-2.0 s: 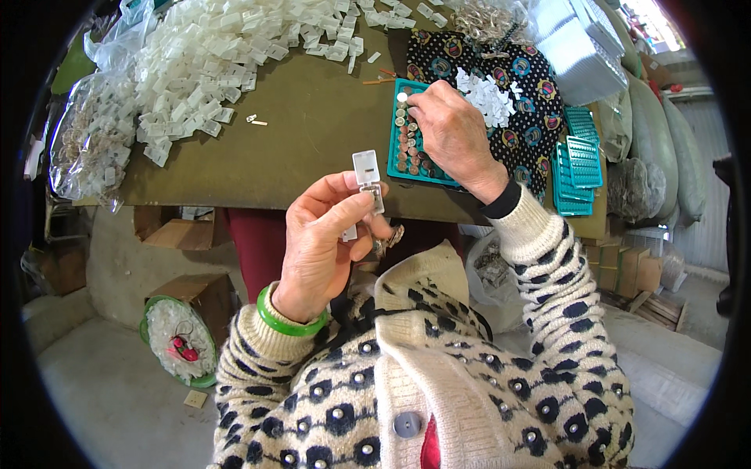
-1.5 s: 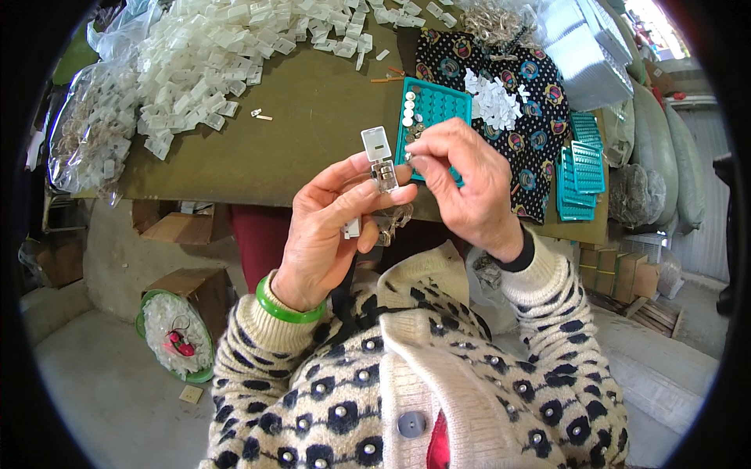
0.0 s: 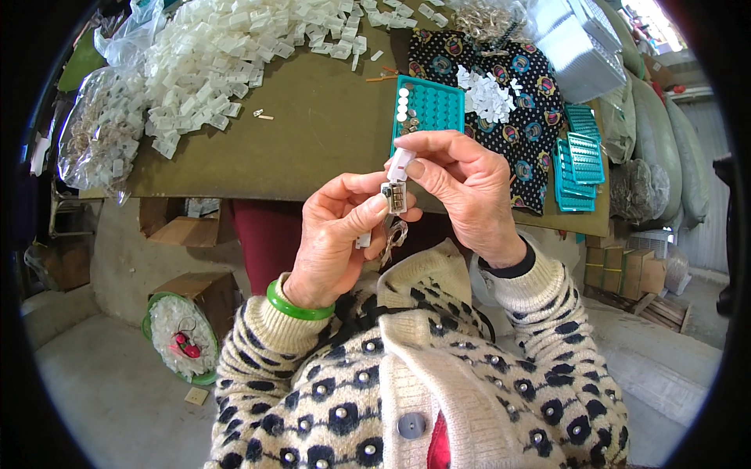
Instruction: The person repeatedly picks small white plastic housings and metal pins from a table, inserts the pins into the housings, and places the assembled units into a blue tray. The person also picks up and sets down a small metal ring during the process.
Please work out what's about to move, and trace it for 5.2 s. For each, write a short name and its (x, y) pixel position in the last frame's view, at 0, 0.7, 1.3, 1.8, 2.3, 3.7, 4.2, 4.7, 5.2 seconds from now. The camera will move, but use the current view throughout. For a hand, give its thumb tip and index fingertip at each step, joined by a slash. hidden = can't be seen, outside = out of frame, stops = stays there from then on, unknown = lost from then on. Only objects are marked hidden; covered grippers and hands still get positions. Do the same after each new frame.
white hinged plastic housing with wire: (397, 188) (395, 209) (381, 203) (382, 198) (385, 193) (384, 210) (382, 212) (349, 194) (325, 187)
closed white plastic housing with wire: (363, 239) (372, 248) (354, 248) (354, 239) (354, 234) (355, 248) (351, 249) (334, 217) (321, 219)
small white plastic tab: hidden hidden hidden hidden (485, 78) (389, 200) (387, 201) hidden hidden
left hand: (380, 198)/(386, 180) (374, 204)/(384, 195) (366, 204)/(368, 190) (369, 204)/(371, 184) (364, 190)/(377, 175) (370, 201)/(379, 193) (369, 202)/(376, 197) (349, 170)/(358, 166) (336, 172)/(348, 169)
right hand: (408, 166)/(398, 140) (383, 220)/(380, 186) (393, 214)/(393, 187) (498, 80)/(494, 77) (492, 79)/(488, 76) (403, 205)/(400, 197) (404, 209)/(402, 206) (388, 107)/(390, 99) (285, 47)/(288, 13)

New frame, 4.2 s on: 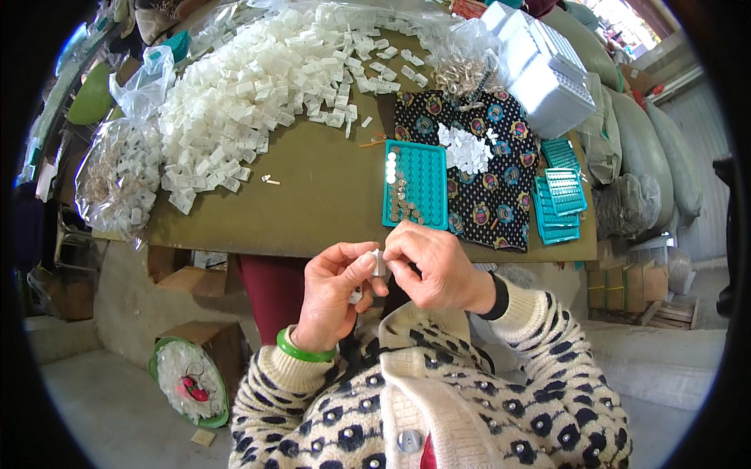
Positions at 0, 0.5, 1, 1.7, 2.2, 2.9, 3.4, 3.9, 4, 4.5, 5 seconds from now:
white hinged plastic housing with wire: (379, 264) (350, 249) (329, 244) hidden hidden hidden hidden hidden hidden hidden hidden
closed white plastic housing with wire: (354, 297) (338, 270) (327, 271) hidden hidden hidden hidden hidden hidden hidden hidden
green circuit board strip with coiled wires: hidden hidden hidden hidden (472, 58) (472, 58) (424, 62) hidden hidden hidden hidden
left hand: (368, 256)/(373, 251) (349, 228)/(357, 224) (338, 231)/(348, 227) (125, 146)/(124, 147) (98, 131)/(98, 122) (270, 194)/(273, 181) (314, 212)/(317, 203) (314, 210)/(317, 201) (310, 207)/(311, 197) (308, 200)/(305, 191) (373, 218)/(374, 201)
right hand: (398, 260)/(395, 258) (379, 172)/(380, 164) (287, 115)/(288, 82) (435, 194)/(432, 177) (445, 161)/(444, 153) (474, 74)/(480, 71) (449, 36)/(446, 32) (419, 76)/(425, 74) (426, 75)/(432, 72) (436, 52)/(441, 56) (400, 72)/(409, 79)

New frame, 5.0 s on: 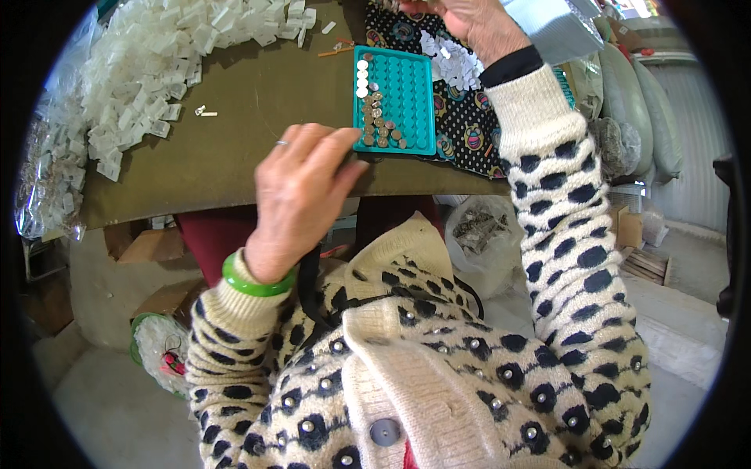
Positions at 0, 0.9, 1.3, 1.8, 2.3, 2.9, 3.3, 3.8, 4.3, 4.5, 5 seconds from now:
green circuit board strip with coiled wires: hidden outside outside (293, 55) (270, 64) (275, 54) (252, 74) (235, 47) (195, 51) (218, 53) (237, 51)
short circuit board strip piece with coiled wires: hidden hidden hidden (362, 59) (350, 64) (350, 58) (333, 64) (315, 42) outside (358, 8) (358, 8)
left hand: (346, 157)/(349, 136) (343, 137)/(339, 128) (289, 40)/outside (276, 83)/(275, 64) (225, 66)/(237, 69) (282, 155)/(279, 141) (265, 102)/(261, 68) (268, 65)/(256, 49) (221, 67)/(218, 44) (242, 72)/(238, 48) (248, 77)/(244, 53)
right hand: outside (433, 33)/(426, 23) (389, 40)/(383, 19) (356, 71)/(347, 45) (333, 76)/(329, 64) (332, 66)/(328, 55) (316, 73)/(307, 55) (293, 49)/(288, 29) outside outside (279, 109)/(285, 76)

